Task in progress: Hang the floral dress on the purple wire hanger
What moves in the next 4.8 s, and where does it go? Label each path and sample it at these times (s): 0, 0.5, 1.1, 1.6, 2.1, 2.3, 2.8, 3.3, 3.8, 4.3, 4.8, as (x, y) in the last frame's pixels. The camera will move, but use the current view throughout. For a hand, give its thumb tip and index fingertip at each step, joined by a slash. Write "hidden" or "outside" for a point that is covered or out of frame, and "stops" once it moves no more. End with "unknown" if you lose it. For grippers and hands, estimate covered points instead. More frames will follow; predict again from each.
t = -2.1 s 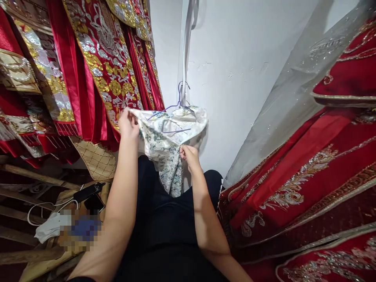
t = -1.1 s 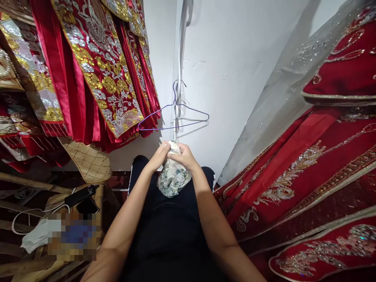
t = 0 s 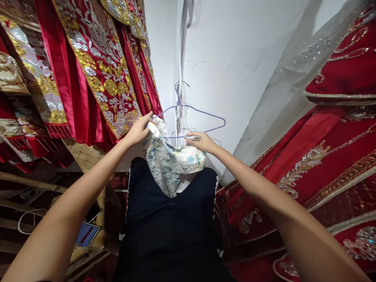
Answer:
floral dress: (169, 161) (177, 152) (178, 150) (178, 149) (174, 150) (178, 144) (174, 168) (172, 145) (174, 149) (169, 146) (175, 146)
purple wire hanger: (183, 118) (177, 111) (177, 108) (179, 107) (175, 106) (170, 100) (168, 121) (194, 104) (184, 115) (183, 105) (183, 105)
left hand: (150, 130)/(152, 125) (147, 115)/(150, 113) (142, 109)/(139, 114) (146, 107)/(141, 116) (156, 107)/(149, 115) (160, 106)/(152, 110) (185, 118)/(183, 121) (160, 117)/(165, 120) (168, 164)/(165, 158) (173, 168)/(168, 159) (174, 170)/(173, 163)
right hand: (187, 142)/(186, 139) (209, 127)/(210, 128) (220, 113)/(213, 105) (210, 121)/(209, 124) (216, 122)/(197, 126) (234, 106)/(207, 107) (174, 149)/(178, 123) (205, 124)/(217, 109) (203, 131)/(204, 116) (177, 165)/(177, 170) (180, 168)/(181, 170)

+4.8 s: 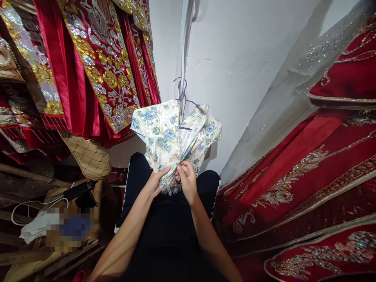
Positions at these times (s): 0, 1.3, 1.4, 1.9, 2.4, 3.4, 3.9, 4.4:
floral dress: (173, 143) (174, 143) (175, 144) (176, 150) (167, 149) (177, 168) (184, 157) (182, 156)
left hand: (171, 168)/(171, 160) (177, 175)/(177, 175) (179, 167)/(179, 162) (185, 110)/(181, 117) (129, 103)/(132, 113) (187, 138)/(188, 141) (176, 164)/(172, 167) (172, 166)/(169, 163)
right hand: (178, 166)/(179, 168) (189, 106)/(191, 112) (189, 107)/(190, 113) (184, 121)/(184, 124) (174, 150)/(175, 152) (170, 152)/(167, 147) (194, 129)/(190, 126) (199, 118)/(193, 116)

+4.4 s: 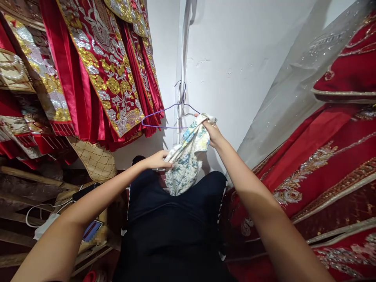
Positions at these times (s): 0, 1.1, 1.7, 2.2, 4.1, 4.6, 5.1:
floral dress: (186, 157) (174, 153) (181, 149) (177, 147) (178, 152) (171, 151) (180, 140)
purple wire hanger: (177, 114) (187, 114) (182, 107) (180, 106) (181, 114) (180, 110) (180, 110)
left hand: (176, 167)/(172, 164) (158, 114)/(161, 114) (160, 108)/(162, 107) (164, 102)/(159, 108) (165, 155)/(166, 152) (164, 162)/(158, 156) (178, 169)/(180, 166)
right hand: (201, 119)/(195, 117) (200, 133)/(201, 134) (218, 119)/(214, 119) (212, 108)/(193, 120) (208, 129)/(215, 116) (184, 160)/(184, 160) (180, 164)/(179, 164)

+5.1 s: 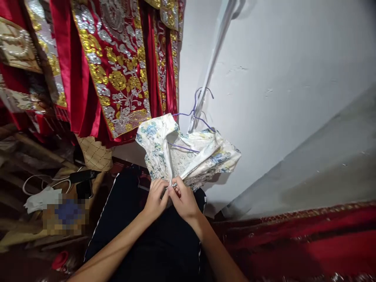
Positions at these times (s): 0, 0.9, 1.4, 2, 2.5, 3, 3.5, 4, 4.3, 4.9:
floral dress: (181, 158) (172, 162) (180, 166) (174, 162) (175, 165) (172, 169) (169, 158) (183, 166) (177, 169) (177, 186)
left hand: (169, 190)/(171, 188) (159, 189)/(164, 191) (132, 183)/(138, 183) (167, 188)/(164, 193) (176, 199)/(168, 204) (185, 128)/(189, 133) (131, 125)/(134, 123) (159, 170)/(158, 173) (147, 158)/(150, 161) (177, 175)/(188, 175)
right hand: (171, 187)/(170, 187) (166, 184)/(166, 192) (176, 188)/(176, 196) (167, 183)/(162, 190) (193, 120)/(187, 125) (187, 132)/(184, 137) (173, 180)/(168, 186) (178, 182)/(172, 190) (167, 190)/(163, 200) (177, 188)/(169, 181)

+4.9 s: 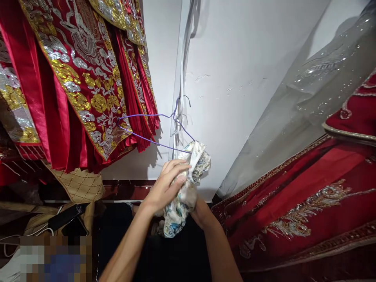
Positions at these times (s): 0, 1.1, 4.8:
floral dress: (187, 186) (168, 182) (116, 212)
purple wire hanger: (164, 129) (164, 129) (146, 148)
left hand: (185, 177)/(193, 174) (139, 155)/(137, 156) (151, 142)/(167, 138)
right hand: (187, 188)/(177, 185) (194, 156)/(191, 158) (174, 173)/(180, 142)

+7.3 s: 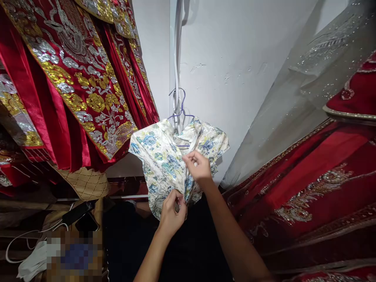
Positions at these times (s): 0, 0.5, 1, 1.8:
left hand: (184, 201)/(184, 205) (182, 166)/(184, 160) (180, 129)/(181, 132) (134, 162)/(135, 163)
right hand: (184, 157)/(186, 162) (187, 129)/(189, 132) (184, 140)/(182, 141) (177, 171)/(177, 178)

